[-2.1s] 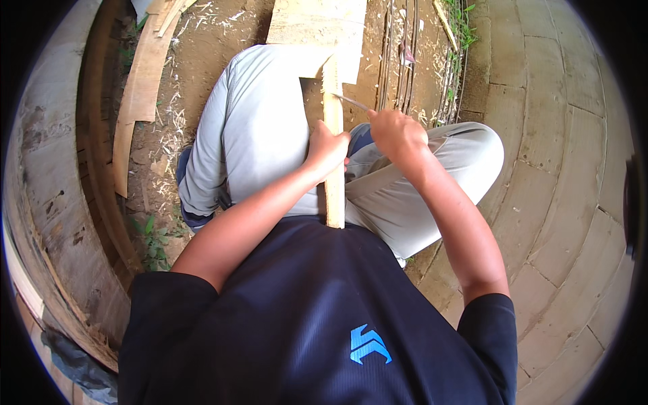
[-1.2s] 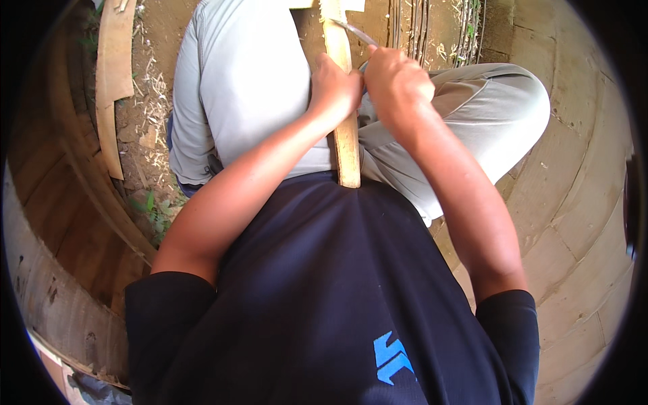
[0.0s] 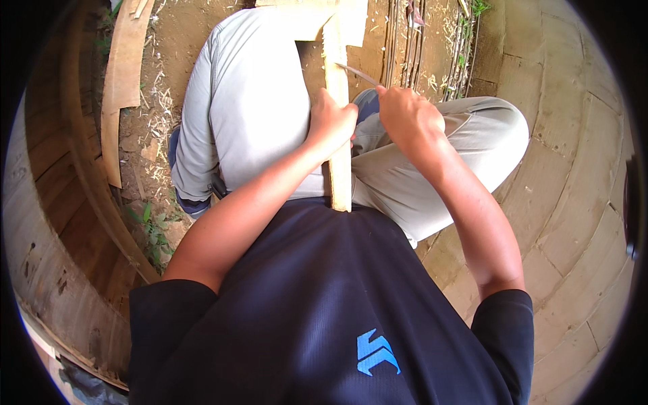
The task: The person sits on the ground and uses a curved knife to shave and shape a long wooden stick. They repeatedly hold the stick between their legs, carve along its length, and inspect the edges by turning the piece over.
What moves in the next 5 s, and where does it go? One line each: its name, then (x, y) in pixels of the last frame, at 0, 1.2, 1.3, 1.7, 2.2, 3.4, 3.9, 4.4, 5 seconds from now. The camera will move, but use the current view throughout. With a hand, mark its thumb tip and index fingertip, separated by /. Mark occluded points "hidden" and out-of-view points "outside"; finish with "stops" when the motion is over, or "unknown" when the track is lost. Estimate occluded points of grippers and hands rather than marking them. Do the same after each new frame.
long pointed wooden stick: (337, 96) (343, 79) (326, 67) outside outside outside outside outside outside
curved knife with wooden handle: (377, 84) (414, 88) (436, 83) outside (355, 10) (363, 19) stops
left hand: (352, 106)/(337, 104) (358, 89)/(339, 80) (350, 79)/(329, 73) (374, 22)/(375, 18) (328, 10)/outside outside outside outside outside
right hand: (379, 91)/(396, 115) (411, 97)/(417, 121) (430, 96)/(436, 119) (394, 16)/(403, 16) (344, 18)/(357, 17) (430, 2)/outside (431, 28)/(416, 4) (475, 2)/outside unknown

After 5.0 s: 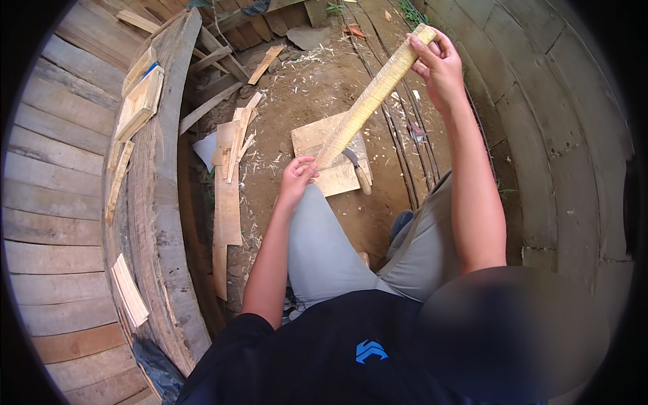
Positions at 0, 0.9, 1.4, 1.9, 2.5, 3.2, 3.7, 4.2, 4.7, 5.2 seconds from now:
long pointed wooden stick: (373, 97) (348, 124) (342, 129) (339, 132) (344, 128) (335, 132) (301, 142) (277, 162) (291, 147) (355, 139)
left hand: (315, 164)/(313, 159) (328, 179)/(325, 169) (349, 177)/(335, 155) (346, 167)/(338, 155) (347, 164)/(333, 145) (341, 145)/(332, 130) (316, 159)/(313, 142) (284, 153)/(284, 148) (308, 139)/(303, 138) (314, 154)/(305, 136)
right hand: (412, 38)/(421, 29) (336, 101)/(337, 72) (333, 107)/(329, 79) (328, 116)/(323, 87) (330, 110)/(327, 77) (330, 118)/(329, 86) (332, 106)/(326, 87) (340, 109)/(332, 91) (315, 149)/(307, 95) (324, 103)/(330, 103)

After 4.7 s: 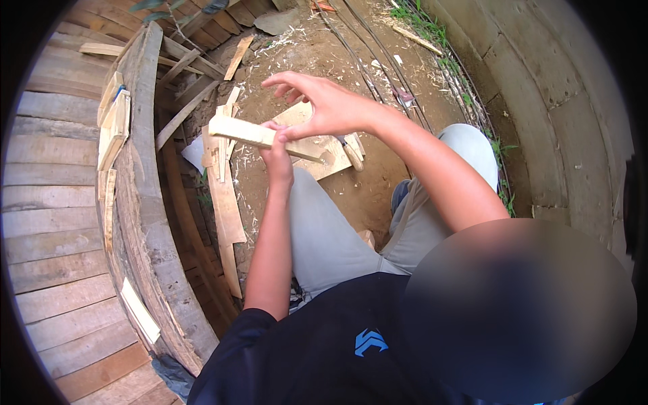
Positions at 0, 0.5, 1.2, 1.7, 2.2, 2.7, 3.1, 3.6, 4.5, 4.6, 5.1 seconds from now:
long pointed wooden stick: (268, 138) (328, 118) (360, 60) (368, 102) (369, 56) (386, 77) (379, 80) (372, 82) (298, 94) (286, 103) (286, 181)
left hand: (283, 126)/(279, 126) (292, 140)/(282, 123) (293, 177)/(292, 174) (291, 175)/(290, 173) (296, 170)/(295, 168) (322, 151)/(328, 145) (319, 151)/(327, 150) (303, 149)/(315, 150) (320, 88)/(310, 76) (302, 90)/(297, 76) (286, 164)/(290, 167)
right hand: (285, 137)/(268, 82) (285, 86)/(294, 85) outside/(351, 2) (361, 53)/(370, 57) outside outside outside/(421, 1) (416, 1)/(421, 7) (405, 50)/(396, 57) (393, 65)/(376, 73) (348, 148)/(366, 136)

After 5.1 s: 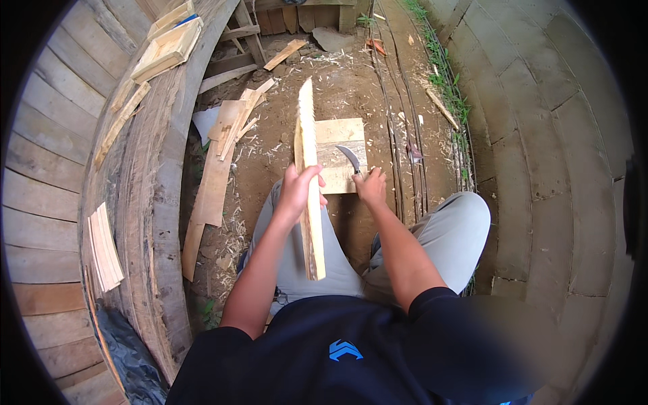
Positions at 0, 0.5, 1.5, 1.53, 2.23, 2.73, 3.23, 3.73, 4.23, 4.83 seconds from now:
long pointed wooden stick: (309, 180) (337, 227) (349, 238) stops
curved knife with wooden handle: (357, 170) (370, 168) (368, 181) (368, 181) (372, 180) (371, 180) (372, 182) (370, 183) (375, 185) (370, 178)
left hand: (318, 166)/(316, 170) (345, 206)/(341, 210) (361, 223)/(351, 221) (361, 224)/(351, 222) stops
right hand: (356, 177)/(374, 173) (372, 173)/(379, 174) (378, 187)/(387, 199) (378, 187)/(387, 199) (382, 184)/(388, 190) (381, 192)/(389, 199) (380, 194)/(386, 197) (380, 199)/(385, 200) (382, 193)/(388, 198) (375, 201)/(382, 194)

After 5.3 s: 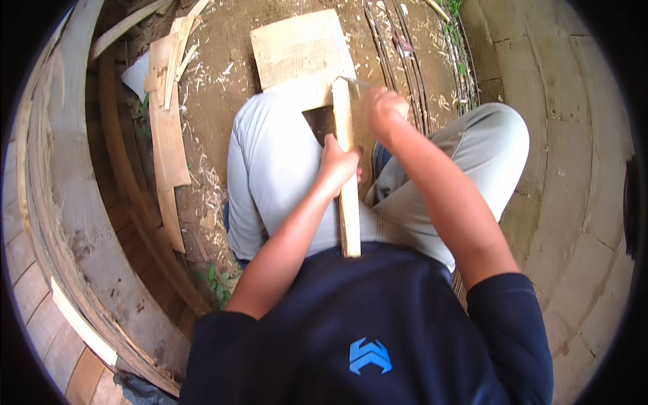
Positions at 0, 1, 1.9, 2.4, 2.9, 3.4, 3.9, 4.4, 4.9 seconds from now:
curved knife with wooden handle: (368, 87) (365, 85) (363, 86) (377, 71) (381, 80) (356, 93) (356, 94) (358, 93) (374, 78)
left hand: (359, 150)/(345, 146) (359, 148)/(345, 144) (357, 150)/(344, 146) (348, 135)/(343, 136) (358, 139)/(344, 137) (356, 142)/(347, 140) (353, 142)/(347, 141) (352, 141)/(345, 142) (345, 131)/(345, 139)
right hand: (376, 119)/(380, 104) (371, 115)/(376, 100) (366, 109)/(375, 99) (381, 69)/(387, 78) (387, 89)/(390, 89) (368, 106)/(367, 105) (364, 110)/(365, 111) (366, 109)/(369, 109) (382, 96)/(382, 92)

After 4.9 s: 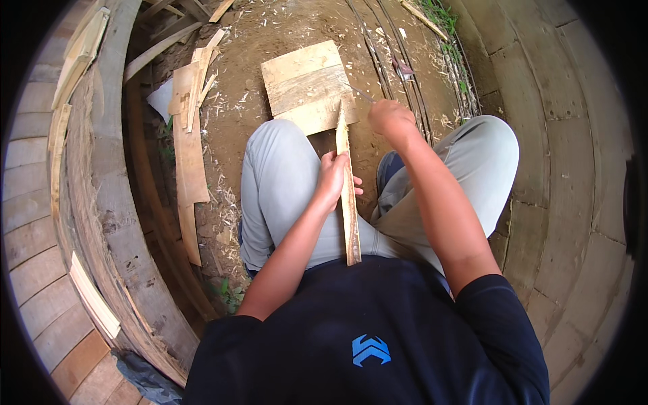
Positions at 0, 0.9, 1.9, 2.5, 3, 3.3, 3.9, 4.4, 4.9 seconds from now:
curved knife with wooden handle: (372, 101) (362, 106) stops
left hand: (345, 151)/(346, 159) (362, 161)/(347, 163) stops
right hand: (380, 118)/(380, 114) (364, 108)/(379, 111) (377, 117)/(374, 110) (375, 128)/(373, 114) (376, 121)/(377, 117) (375, 129)/(375, 120) (382, 132)/(376, 116) (375, 129)/(373, 118) (384, 136)/(378, 119)

